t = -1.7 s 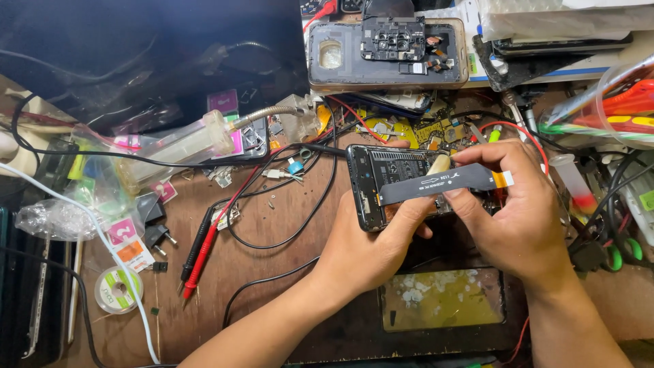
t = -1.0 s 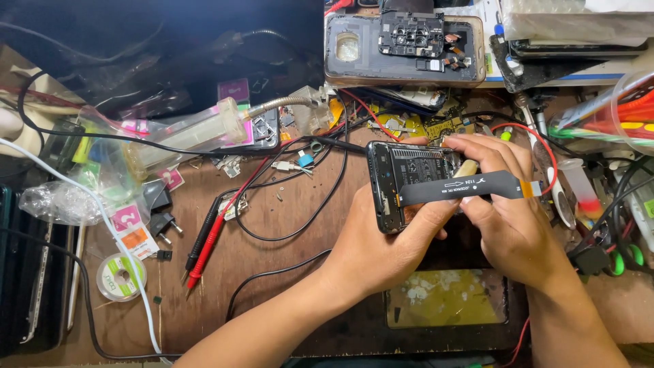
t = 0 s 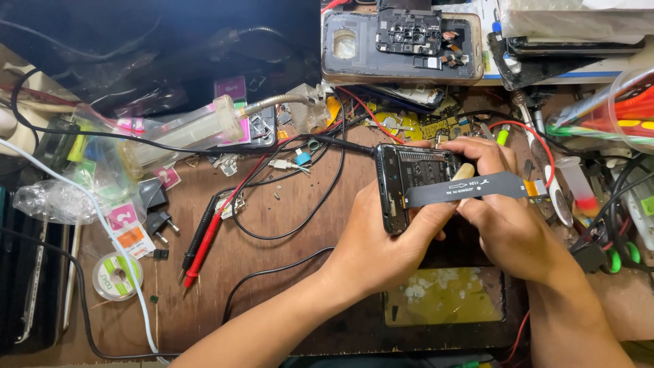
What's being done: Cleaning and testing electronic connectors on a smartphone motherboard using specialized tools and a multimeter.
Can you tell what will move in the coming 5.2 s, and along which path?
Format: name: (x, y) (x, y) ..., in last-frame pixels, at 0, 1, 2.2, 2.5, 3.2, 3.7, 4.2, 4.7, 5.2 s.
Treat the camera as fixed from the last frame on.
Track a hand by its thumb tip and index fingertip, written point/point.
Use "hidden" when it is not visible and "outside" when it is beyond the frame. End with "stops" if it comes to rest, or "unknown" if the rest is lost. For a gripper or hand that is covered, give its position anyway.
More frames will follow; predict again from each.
opened smartphone with flex cable: (429, 184) (419, 176) (413, 184) (414, 184) (427, 194) (428, 196) (427, 197) (422, 193) (419, 189)
left hand: (447, 197)/(440, 183) (428, 180)/(441, 193) (444, 195)/(411, 142) (447, 195)/(407, 140) (471, 212)/(472, 203) (466, 218)/(465, 196) (472, 215)/(474, 214) (463, 213)/(421, 147) (447, 206)/(422, 151)
right hand: (468, 200)/(445, 147) (464, 189)/(444, 151) (473, 185)/(458, 142) (470, 184)/(452, 147) (475, 188)/(455, 142) (469, 194)/(467, 148) (466, 186)/(465, 155) (470, 192)/(468, 157) (470, 185)/(470, 153)

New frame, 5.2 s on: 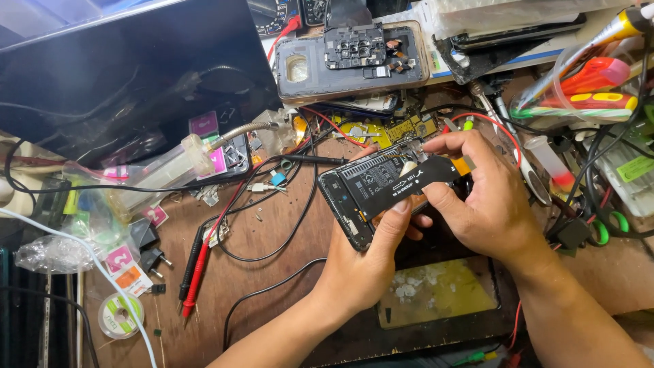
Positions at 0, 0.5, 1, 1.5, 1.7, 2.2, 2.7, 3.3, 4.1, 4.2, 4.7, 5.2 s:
left hand: (404, 204)/(380, 154) (404, 197)/(391, 160) (409, 201)/(379, 151) (417, 212)/(418, 176) (421, 215)/(423, 181) (416, 209)/(420, 204) (415, 206)/(421, 204) (415, 212)/(426, 176) (400, 190)/(415, 169) (399, 188)/(416, 166) (397, 206)/(392, 151) (399, 216)/(397, 157)
right hand: (434, 179)/(431, 148) (435, 180)/(418, 149) (432, 190)/(415, 148) (442, 194)/(416, 147) (437, 191)/(416, 148) (437, 190)/(419, 146) (435, 190)/(419, 146) (430, 185)/(421, 147) (426, 176)/(417, 148) (427, 175)/(417, 151) (419, 174)/(423, 151) (434, 182)/(432, 146)

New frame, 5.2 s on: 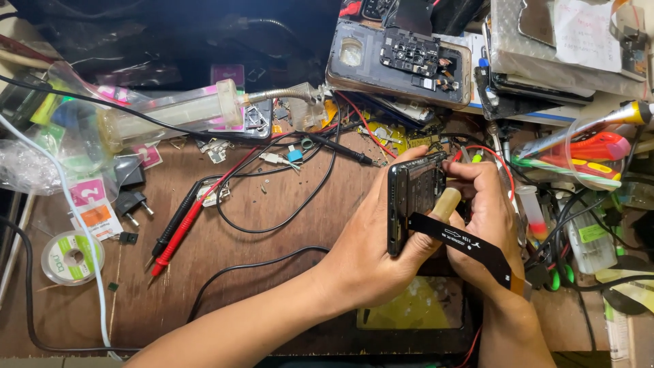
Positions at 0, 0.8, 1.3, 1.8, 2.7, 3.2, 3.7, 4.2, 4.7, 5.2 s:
opened smartphone with flex cable: (417, 196) (410, 190) (412, 194) (411, 198) (411, 197) (407, 191) (408, 193) (410, 198) (408, 194) (405, 191)
left hand: (442, 224)/(438, 168) (428, 200)/(431, 174) (433, 211)/(438, 217) (435, 221)/(445, 183) (435, 213)/(438, 206) (429, 200)/(437, 206) (434, 204)/(435, 203) (438, 224)/(454, 183) (433, 210)/(442, 205) (433, 199)/(439, 199)
right hand: (445, 202)/(450, 169) (445, 202)/(442, 173) (447, 201)/(448, 175) (451, 188)/(446, 167) (443, 205)/(452, 168) (457, 204)/(447, 170) (448, 210)/(444, 167) (441, 206)/(448, 171) (452, 219)/(448, 169) (451, 207)/(447, 169)

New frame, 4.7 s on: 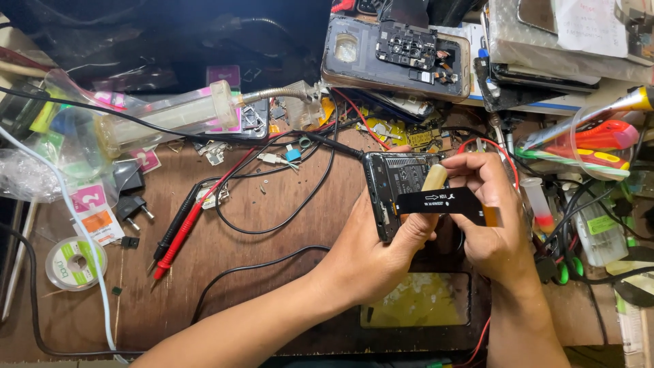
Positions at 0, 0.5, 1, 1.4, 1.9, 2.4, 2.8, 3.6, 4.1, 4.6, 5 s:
opened smartphone with flex cable: (409, 191) (405, 189) (414, 198) (412, 196) (406, 191) (414, 184) (429, 191) (391, 213) stops
black multimeter probe: (340, 146) (340, 146) (340, 146) (340, 146) (340, 146) (340, 146) (340, 146) hidden hidden (364, 158) (366, 157)
small phone motherboard: (425, 138) (425, 138) (425, 138) (425, 138) (425, 138) (425, 138) (425, 138) (425, 138) (425, 138) (425, 138) (437, 156)
metal tweezers: hidden hidden hidden hidden hidden hidden hidden (528, 192) (528, 192) (509, 195) hidden
left hand: (433, 207)/(443, 202) (433, 196)/(440, 195) (442, 226)/(437, 167) (439, 223)/(444, 174) (433, 203)/(441, 191) (433, 202)/(427, 223) (461, 278)/(452, 159) (430, 161)/(418, 144) (426, 157)/(415, 146) (345, 161)/(357, 139) (315, 169)/(351, 154)
right hand: (455, 215)/(449, 165) (454, 203)/(448, 164) (455, 200)/(448, 163) (453, 199)/(449, 162) (458, 204)/(453, 161) (417, 238)/(456, 162) (434, 240)/(482, 145) (407, 253)/(420, 173) (404, 258)/(418, 173) (504, 189)/(505, 186) (471, 197)/(471, 184)

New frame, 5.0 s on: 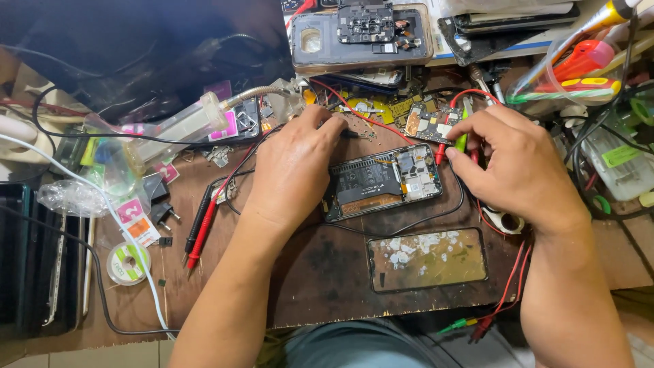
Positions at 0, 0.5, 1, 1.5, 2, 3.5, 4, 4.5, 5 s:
black multimeter probe: (345, 133) (351, 129) (359, 124) (339, 122) (332, 114) (372, 165) (381, 177) (375, 162) (375, 162)
red multimeter probe: (441, 152) (441, 152) (441, 152) (441, 152) (440, 125) (452, 188) (456, 180) (445, 201) (446, 203)
small phone motherboard: (431, 124) (429, 125) (429, 128) (416, 112) stops
left hand: (304, 154)/(333, 134) (332, 140)/(342, 133) (381, 146)/(379, 105) (354, 126)/(358, 113) (380, 131)/(320, 128) (380, 168)/(376, 165) (391, 183)/(394, 173) (390, 168)/(391, 161) (391, 166)/(391, 158)
right hand: (457, 151)/(454, 139) (441, 149)/(448, 109) (449, 128)/(452, 110) (450, 112)/(453, 83) (436, 129)/(458, 133) (430, 187)/(431, 172) (436, 176)/(438, 163) (425, 192)/(423, 182) (425, 192)/(423, 182)

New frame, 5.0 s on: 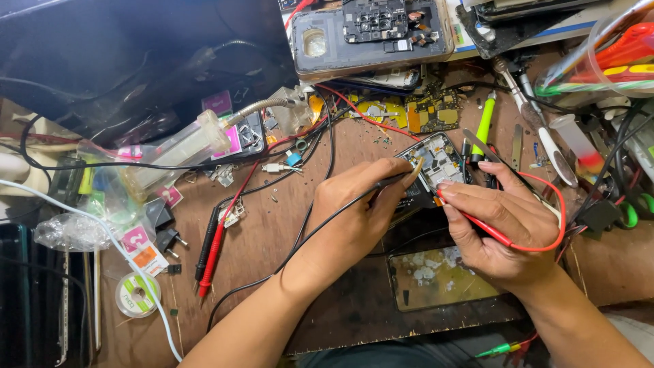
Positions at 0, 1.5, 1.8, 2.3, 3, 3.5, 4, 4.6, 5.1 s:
red multimeter probe: (477, 222) (468, 246) (467, 246) (469, 246) (469, 229) (467, 230) (467, 245) stops
right hand: (450, 206)/(447, 195) (446, 222)/(434, 205) (446, 222)/(435, 205) (446, 219)/(436, 204) (447, 214)/(443, 202) (446, 213)/(441, 202) stops

